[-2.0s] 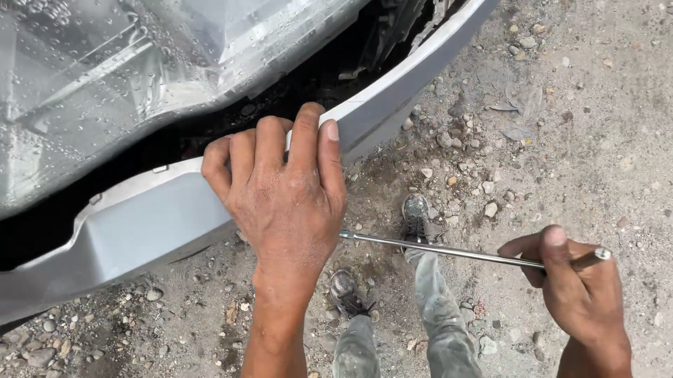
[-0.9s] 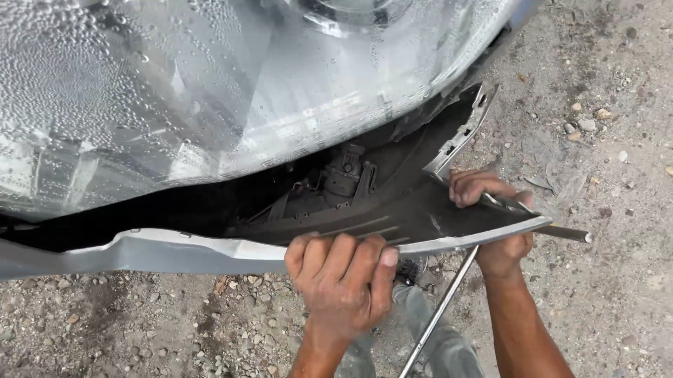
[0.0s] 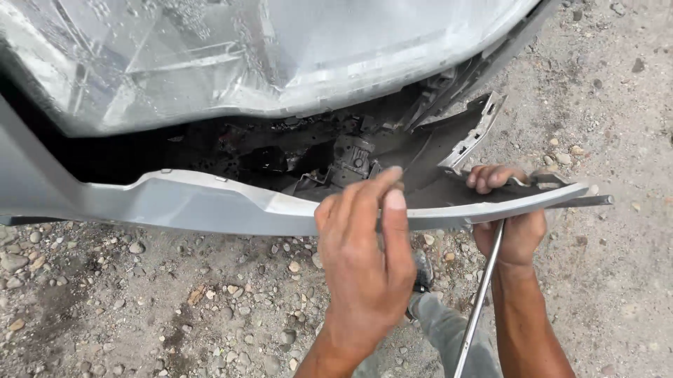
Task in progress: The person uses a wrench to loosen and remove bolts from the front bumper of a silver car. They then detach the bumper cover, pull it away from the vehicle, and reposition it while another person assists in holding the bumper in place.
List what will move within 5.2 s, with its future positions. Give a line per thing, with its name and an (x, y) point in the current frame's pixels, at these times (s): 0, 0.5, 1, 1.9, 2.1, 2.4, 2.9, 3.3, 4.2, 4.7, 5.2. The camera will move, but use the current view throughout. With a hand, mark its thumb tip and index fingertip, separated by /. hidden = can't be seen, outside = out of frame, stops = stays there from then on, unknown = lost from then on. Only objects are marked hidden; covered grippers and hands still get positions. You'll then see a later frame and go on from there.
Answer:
metal T-handle socket wrench: (481, 294) (471, 279) (475, 279) (513, 268) (512, 267) (515, 266) (507, 232) (447, 179) (467, 149) (402, 99) (502, 159)
silver front bumper cover: (263, 212) (280, 220) (251, 241) (286, 209) (274, 202) (266, 191) (266, 191) (177, 196) (118, 257) (71, 265) (147, 203)
left hand: (401, 196)/(394, 175) (296, 155)/(303, 148) (310, 137)/(319, 137) (331, 145)/(339, 149) (326, 154)/(338, 161) (322, 166)/(339, 173) (375, 186)/(343, 184) (318, 146)/(320, 150) (372, 196)/(347, 183) (334, 207)/(331, 184) (376, 150)/(353, 143)
right hand: (543, 178)/(493, 194) (449, 190)/(430, 215) (448, 194)/(429, 219) (492, 185)/(460, 204) (492, 180)/(459, 198) (521, 187)/(474, 191) (575, 190)/(542, 221) (496, 193)/(485, 184) (514, 173)/(507, 179) (501, 178)/(489, 191) (597, 127)/(565, 165)

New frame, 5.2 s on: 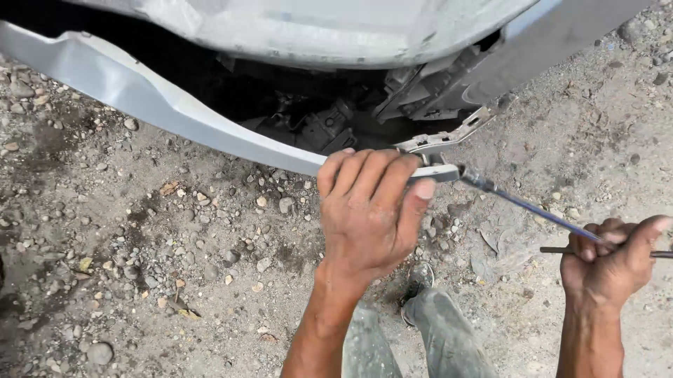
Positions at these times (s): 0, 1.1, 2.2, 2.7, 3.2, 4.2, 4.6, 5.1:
metal T-handle socket wrench: (547, 215) (489, 270) (523, 262) (525, 242) (492, 215) (486, 209) (505, 210) (513, 216)
silver front bumper cover: (242, 142) (293, 160) (254, 164) (316, 160) (288, 152) (293, 162) (282, 163) (277, 167)
left hand: (431, 177)/(415, 160) (369, 167)/(362, 160) (373, 183)/(355, 158) (455, 179)/(427, 156) (430, 169)/(407, 154) (455, 164)/(442, 148) (454, 166)/(446, 147) (474, 155)/(445, 153)
right hand: (656, 228)/(605, 248) (516, 218)/(473, 226) (555, 289)/(554, 287) (557, 264)/(555, 259) (531, 235)/(527, 241) (539, 233)/(542, 243) (560, 237)/(543, 230) (551, 246)/(557, 233)

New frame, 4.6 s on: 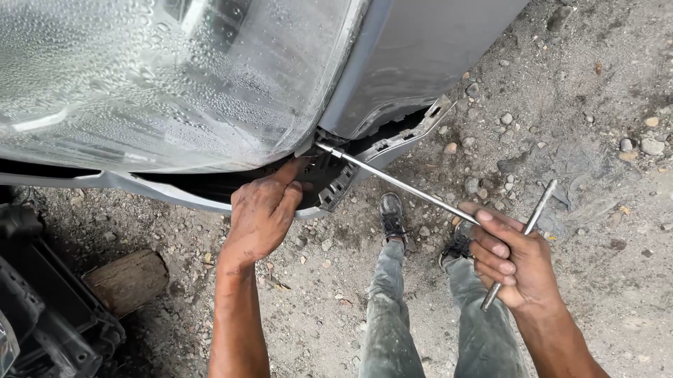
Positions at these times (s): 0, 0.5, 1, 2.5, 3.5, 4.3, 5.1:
metal T-handle socket wrench: (421, 194) (421, 203) (435, 220) (416, 221) (418, 220) (390, 208) (404, 210)
silver front bumper cover: (195, 202) (199, 202) (225, 207) stops
left hand: (293, 188)/(302, 161) (298, 177)/(297, 169) (412, 194)/(434, 204) (375, 191)/(404, 190) (439, 206)/(458, 228) (393, 193)/(412, 209) (374, 180)/(406, 191)
right hand: (487, 215)/(468, 210) (469, 231)/(475, 215) (546, 272)/(504, 248) (516, 257)/(504, 231) (535, 332)/(500, 241) (525, 278)/(495, 249) (482, 291)/(462, 274)

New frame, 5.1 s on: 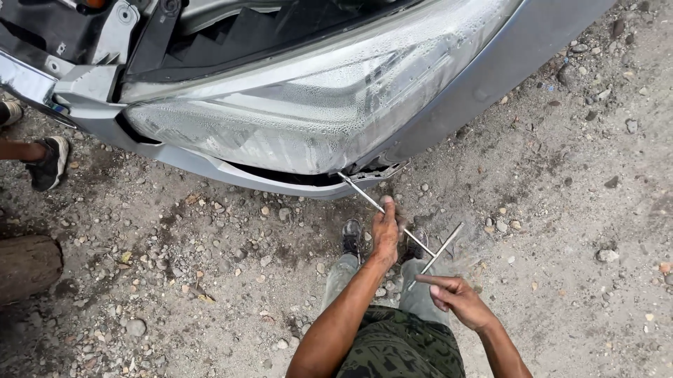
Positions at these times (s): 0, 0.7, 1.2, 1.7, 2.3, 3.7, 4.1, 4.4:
metal T-handle socket wrench: (397, 224) (406, 209) (411, 201) (414, 210) (419, 205) (431, 218) (414, 209) (407, 186)
silver front bumper cover: (258, 184) (267, 174) (257, 168) (281, 176) stops
left hand: (388, 197)/(402, 212) (346, 168)/(338, 172) (345, 164)/(336, 164) (364, 147)/(353, 153) (383, 158)/(374, 157) (333, 159)/(340, 160) (313, 157)/(320, 156) (305, 154)/(311, 157)
right hand: (433, 286)/(419, 277) (435, 226)/(421, 218) (436, 223)/(427, 206) (457, 270)/(412, 206) (442, 261)/(414, 194) (386, 203)/(381, 203) (381, 199)/(382, 196) (401, 192)/(403, 194)

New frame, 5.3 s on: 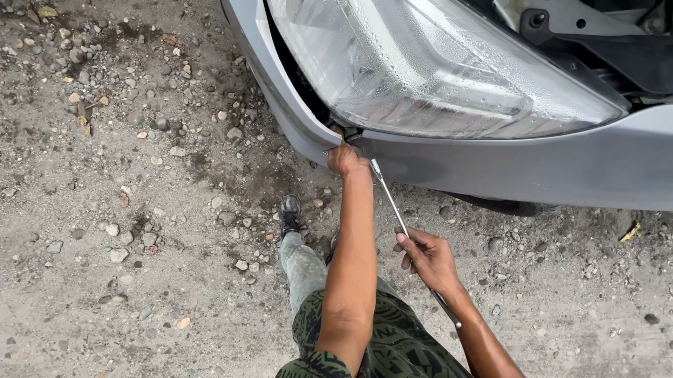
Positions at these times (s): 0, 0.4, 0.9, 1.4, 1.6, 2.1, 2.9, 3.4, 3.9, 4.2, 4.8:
metal T-handle socket wrench: (405, 231) (408, 231) (413, 223) (490, 190) (565, 176) (628, 106) (556, 95) (418, 171) (477, 133) (495, 111) (432, 216)
small metal bolt: hidden hidden hidden (429, 200) (488, 189) (513, 147) outside outside hidden hidden hidden
left hand: (337, 134)/(336, 134) (344, 140)/(340, 142) (340, 149)/(342, 149) (439, 208)/(431, 187) (496, 200)/(487, 178) (517, 148)/(516, 141) outside outside outside outside (342, 153)/(344, 129)
right hand: (401, 240)/(396, 233) (403, 239)/(398, 231) (406, 232)/(401, 225) (471, 211)/(469, 180) (506, 214)/(508, 183) (529, 159)/(531, 138) (517, 138)/(526, 126) (396, 188)/(409, 181) (436, 158)/(450, 158) (462, 143)/(471, 141) (415, 209)/(399, 221)

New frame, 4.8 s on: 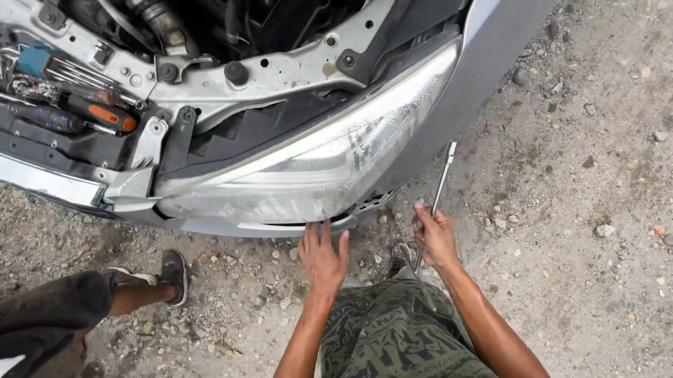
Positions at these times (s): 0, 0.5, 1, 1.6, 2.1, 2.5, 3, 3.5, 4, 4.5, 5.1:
metal T-handle socket wrench: (433, 208) (406, 201) (409, 206) (425, 207) (425, 198) (223, 91) (154, 58) (125, 92) stops
silver front bumper cover: (263, 229) (265, 238) (268, 232) (268, 212) (253, 220) (253, 220) (253, 220) (253, 220) (253, 220) (253, 220) (275, 236)
left hand: (346, 233)/(329, 219) (339, 228)/(332, 232) (350, 222)/(335, 203) (304, 210)/(304, 208) (249, 201)/(268, 203) (255, 206)/(272, 207) (229, 212)/(271, 217) (225, 209)/(263, 218) (231, 211)/(264, 209) (235, 214)/(261, 213) (174, 175)/(171, 152)
right hand: (419, 205)/(419, 222) (371, 208)/(371, 204) (377, 209)/(378, 201) (389, 211)/(395, 200) (419, 211)/(411, 189) (197, 90)/(182, 67) (111, 76)/(113, 78) (212, 95)/(228, 75) (304, 137)/(341, 91) (313, 145)/(340, 94) (289, 264)/(297, 234)

